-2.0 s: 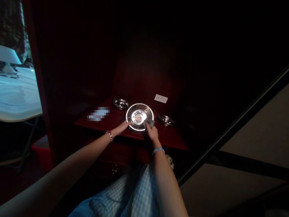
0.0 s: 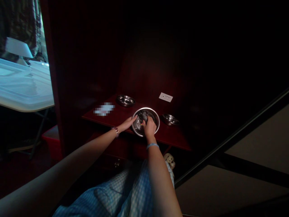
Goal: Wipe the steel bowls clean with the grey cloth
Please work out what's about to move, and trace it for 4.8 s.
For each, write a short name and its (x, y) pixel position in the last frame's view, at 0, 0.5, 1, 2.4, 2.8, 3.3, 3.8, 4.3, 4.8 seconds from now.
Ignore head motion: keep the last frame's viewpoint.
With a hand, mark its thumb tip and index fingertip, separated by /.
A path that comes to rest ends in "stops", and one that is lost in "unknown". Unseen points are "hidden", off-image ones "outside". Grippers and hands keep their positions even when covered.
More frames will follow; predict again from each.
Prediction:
grey cloth: (143, 116) (139, 124) (142, 126) (139, 126) stops
right hand: (144, 120)/(146, 116) (138, 126)/(139, 122) (141, 129)/(144, 123) (138, 128)/(139, 120) stops

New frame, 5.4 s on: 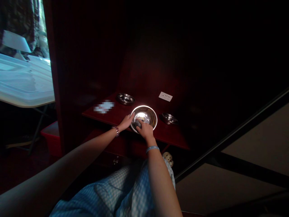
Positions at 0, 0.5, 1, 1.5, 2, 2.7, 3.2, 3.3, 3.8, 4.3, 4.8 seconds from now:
grey cloth: (138, 125) (138, 124) (138, 124) (137, 125) (146, 117) (161, 114) (151, 117) (149, 117) (141, 114) (149, 117) (147, 123)
right hand: (137, 126)/(137, 118) (137, 126)/(137, 118) (137, 126)/(139, 117) (136, 127)/(136, 119) (144, 120)/(150, 112) (161, 118)/(164, 113) (153, 120)/(154, 112) (153, 120)/(152, 113) (143, 122)/(137, 114) (148, 119)/(145, 116) (148, 122)/(147, 121)

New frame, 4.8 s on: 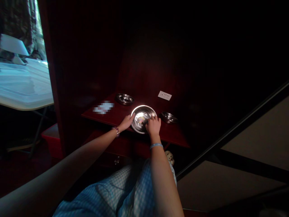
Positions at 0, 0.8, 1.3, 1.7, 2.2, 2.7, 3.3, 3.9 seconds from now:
grey cloth: (147, 122) (149, 117) (151, 114) (149, 115) (142, 115) (136, 120) (149, 114) (147, 120)

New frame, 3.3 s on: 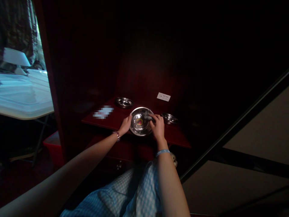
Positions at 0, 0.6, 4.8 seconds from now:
wide steel bowl with sticker: (141, 121) (142, 121) (154, 125)
small steel bowl: (169, 119) (169, 119) (155, 123)
right hand: (150, 121)/(147, 115) (146, 124)/(145, 124) (162, 126)/(162, 127)

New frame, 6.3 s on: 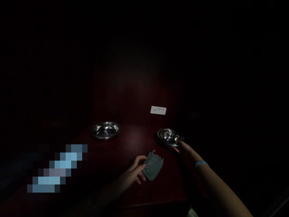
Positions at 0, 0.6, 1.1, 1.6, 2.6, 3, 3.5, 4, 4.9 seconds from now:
grey cloth: (153, 166) (155, 165) (155, 165) (155, 165) (155, 165) (151, 166) (155, 164) (157, 174) (154, 169)
wide steel bowl: (106, 130) (105, 129) (106, 130) (107, 128) (132, 155) (127, 151) (129, 149) (130, 153) (130, 157)
left hand: (145, 162)/(145, 157) (119, 131)/(118, 130) (114, 138)/(109, 138) (114, 124)/(111, 126) (122, 161)/(126, 157) (116, 158)/(120, 154) (115, 152)/(117, 146) (114, 152)/(116, 147) (117, 156)/(118, 150)

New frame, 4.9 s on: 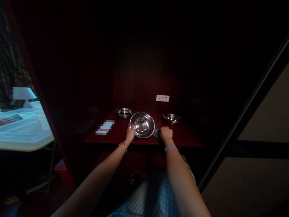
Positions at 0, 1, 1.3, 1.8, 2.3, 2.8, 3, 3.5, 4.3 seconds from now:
grey cloth: (157, 133) (156, 134) (155, 137) (158, 136) (168, 117) (153, 118) (150, 121) stops
right hand: (161, 131)/(160, 131) (152, 143)/(154, 130) (158, 146)/(153, 133) (161, 138)/(157, 136) (169, 121)/(170, 117) (153, 127)/(151, 121) (150, 129)/(147, 124) (145, 130)/(145, 125) (145, 135)/(145, 124)

